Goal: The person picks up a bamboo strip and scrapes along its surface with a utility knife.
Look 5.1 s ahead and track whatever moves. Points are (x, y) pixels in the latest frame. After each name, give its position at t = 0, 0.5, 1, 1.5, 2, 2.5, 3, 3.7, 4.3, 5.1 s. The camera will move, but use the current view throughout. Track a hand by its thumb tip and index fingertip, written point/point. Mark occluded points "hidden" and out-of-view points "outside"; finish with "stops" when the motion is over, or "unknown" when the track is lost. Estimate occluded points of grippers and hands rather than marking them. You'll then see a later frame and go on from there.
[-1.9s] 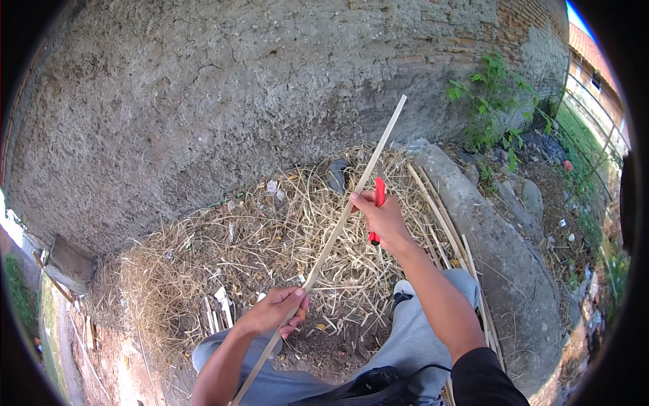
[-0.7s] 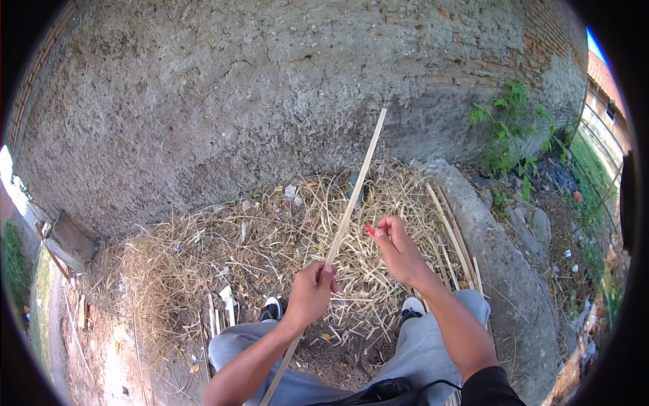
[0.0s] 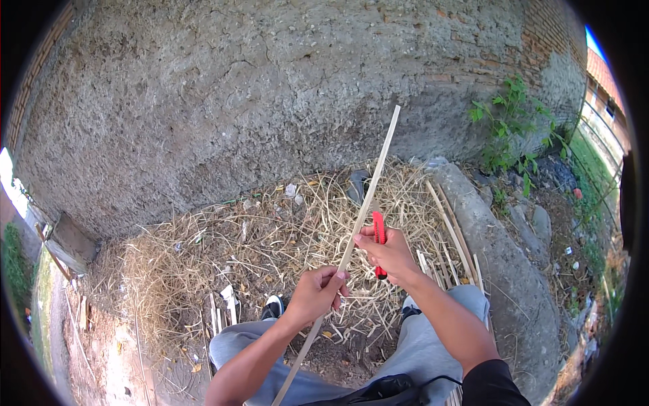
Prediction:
long bamboo strip: (345, 261) (350, 261) (351, 258) (353, 255) (355, 258) (351, 264) (340, 256) (336, 256) (337, 262) (322, 265)
red utility knife: (380, 240) (383, 241) (382, 241) (383, 242) (384, 241) (385, 240) (378, 223) (362, 248) (360, 252) (381, 224)
left hand: (343, 274)/(349, 278) (349, 281)/(345, 261) (351, 284)/(348, 255) (352, 283)/(352, 258) (354, 287)/(359, 262) (349, 282)/(350, 278) (335, 270)/(348, 274) (332, 268)/(345, 273) (335, 274)/(340, 285) (317, 278)/(320, 289)
right hand: (356, 238)/(358, 237) (359, 235)/(361, 240) (360, 237)/(361, 241) (360, 238)/(359, 242) (362, 238)/(361, 243) (362, 236)/(362, 241) (377, 228)/(379, 218) (361, 251)/(363, 243) (353, 255)/(365, 255) (380, 228)/(386, 234)

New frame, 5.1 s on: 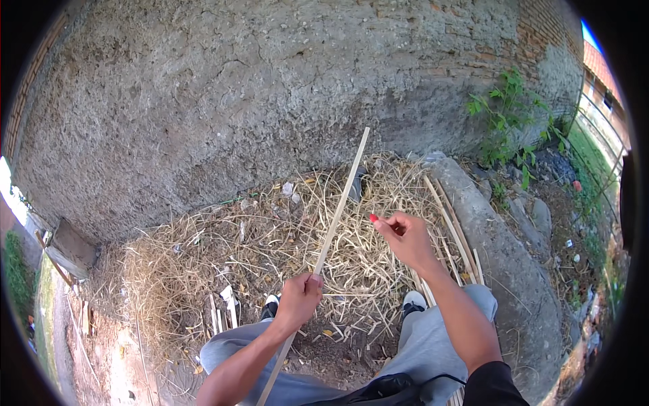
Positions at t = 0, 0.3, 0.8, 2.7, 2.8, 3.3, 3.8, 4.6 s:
long bamboo strip: (320, 264) (326, 260) (327, 273) (326, 272) (326, 274) (329, 275) (334, 275) (327, 281)
red utility knife: (379, 221) (358, 244) (360, 230) (359, 245) (359, 244) (380, 222) (374, 238) (365, 240)
left hand: (315, 277)/(319, 288) (320, 273)/(325, 286) (323, 288)/(324, 302) (314, 299)/(316, 313) (313, 303)/(314, 317) (309, 311)/(309, 324) (312, 318)/(311, 328) (312, 314)/(313, 329)
right hand: (378, 225)/(384, 232) (349, 248)/(362, 247) (355, 232)/(364, 235) (353, 249)/(365, 248) (354, 245)/(366, 247) (377, 226)/(385, 231) (368, 242)/(379, 243) (362, 242)/(369, 242)

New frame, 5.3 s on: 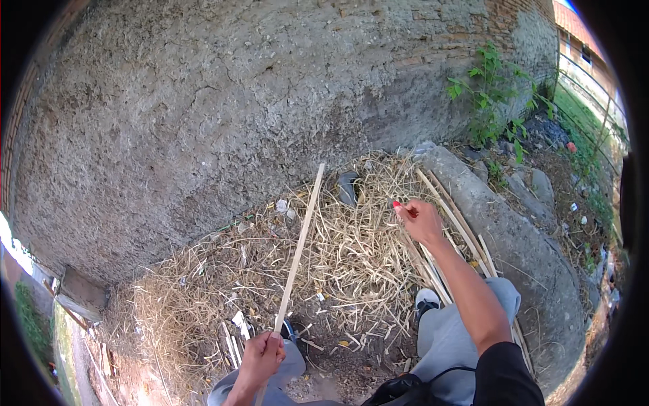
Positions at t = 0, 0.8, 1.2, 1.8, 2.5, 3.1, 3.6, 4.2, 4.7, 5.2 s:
long bamboo strip: (288, 290) (326, 291) (328, 292) (336, 295) (330, 306) (341, 303) (326, 300) (324, 288) (313, 252) (316, 250)
red utility knife: (399, 207) (357, 255) (355, 267) (372, 245) (400, 200) (386, 236) (392, 237) (418, 212) (428, 201) (428, 200)
left hand: (272, 332)/(281, 346) (309, 333)/(312, 345) (312, 336)/(314, 347) (317, 348)/(318, 358) (302, 356)/(307, 368) (310, 364)/(311, 377) (297, 379)/(301, 386) (275, 343)/(270, 352) (272, 281)/(266, 289) (283, 274)/(278, 277)
right hand: (398, 210)/(406, 214) (351, 261)/(361, 259) (351, 270)/(363, 268) (367, 250)/(378, 252) (400, 204)/(405, 212) (381, 243)/(391, 242) (382, 253)/(384, 246) (388, 214)/(387, 213) (414, 183)/(410, 181) (414, 182)/(411, 179)

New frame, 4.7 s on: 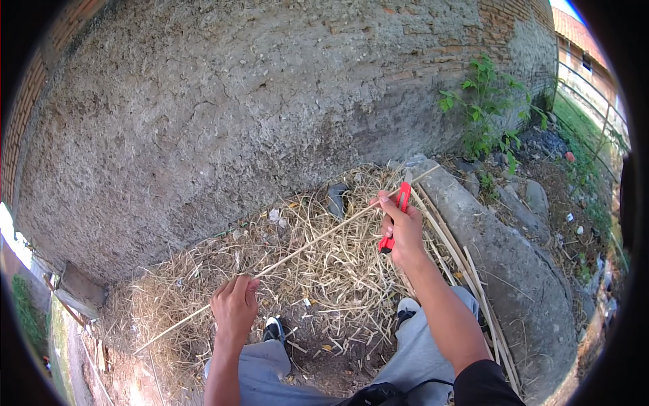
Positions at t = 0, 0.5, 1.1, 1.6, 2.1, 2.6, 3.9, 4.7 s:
long bamboo strip: (289, 257) (293, 255) (287, 253) (279, 266) (275, 265) (278, 264) (285, 267) (280, 273)
red utility knife: (396, 214) (399, 214) (398, 213) (404, 209) (398, 210) (398, 210) (337, 236) (296, 269)
left hand: (254, 280)/(249, 287) (265, 275)/(260, 278) (259, 271)/(255, 270) (275, 277)/(264, 271) (260, 276)/(254, 276) (260, 277)/(256, 278) (277, 278)/(275, 279) (274, 283)/(274, 288)
right hand: (383, 198)/(380, 196) (385, 197)/(383, 194) (381, 194)/(380, 198) (397, 186)/(393, 189) (390, 189)/(384, 185) (390, 188)/(384, 186) (321, 233)/(328, 230) (297, 276)/(306, 273)

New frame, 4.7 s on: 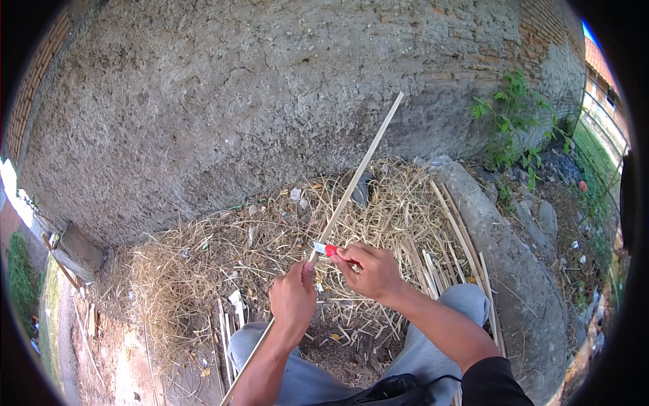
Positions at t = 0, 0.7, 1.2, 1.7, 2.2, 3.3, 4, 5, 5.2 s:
long bamboo strip: (315, 255) (313, 261) (314, 260) (313, 261) (294, 274) (302, 268) (303, 267) (305, 282) (290, 275)
red utility knife: (335, 252) (337, 245) (338, 243) (341, 234) (421, 227) (322, 268) (324, 257) (404, 190) (452, 189)
left hand: (308, 264)/(306, 270) (305, 275)/(303, 280) (304, 275)/(302, 281) (301, 282)/(300, 289) (274, 301)/(273, 311) (291, 279)/(298, 298) (292, 277)/(299, 296) (266, 320)/(266, 336) (239, 324)/(242, 340)
right hand: (335, 259)/(345, 257) (337, 251)/(348, 252) (338, 248)/(347, 250) (344, 238)/(351, 240) (417, 229)/(427, 232) (322, 276)/(335, 275) (327, 263)/(338, 264) (402, 192)/(410, 196) (452, 191)/(456, 197)

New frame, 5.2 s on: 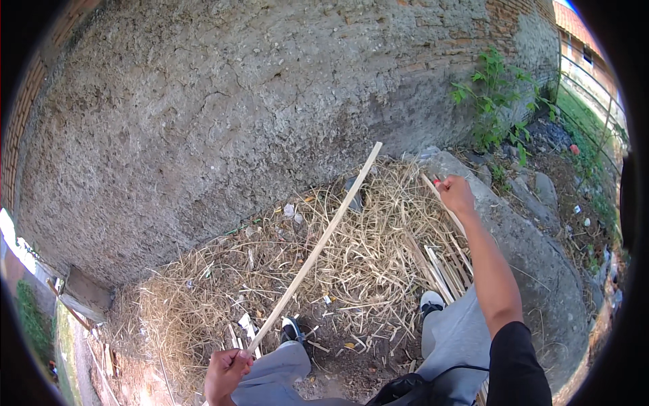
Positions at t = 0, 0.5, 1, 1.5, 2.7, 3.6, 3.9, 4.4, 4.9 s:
long bamboo strip: (288, 294) (296, 291) (300, 294) (316, 301) (320, 306) (304, 303) (329, 260) (344, 238) (328, 238)
red utility knife: (439, 183) (347, 265) (322, 283) (389, 207) (387, 229) (421, 212) (440, 200) (449, 189) (435, 189)
left hand: (245, 350)/(251, 364) (275, 324)/(279, 333) (286, 318)/(290, 332) (291, 339)/(288, 350) (280, 357)/(280, 361) (250, 397)/(257, 403) (280, 310)/(283, 320) (290, 274)/(292, 281) (280, 270)/(280, 271)
right hand: (440, 185)/(444, 189) (345, 271)/(353, 267) (324, 289)/(333, 286) (386, 209)/(395, 212) (387, 234)/(394, 234) (410, 202)/(410, 212) (429, 176)/(423, 185) (436, 168)/(435, 172) (411, 177)/(418, 172)

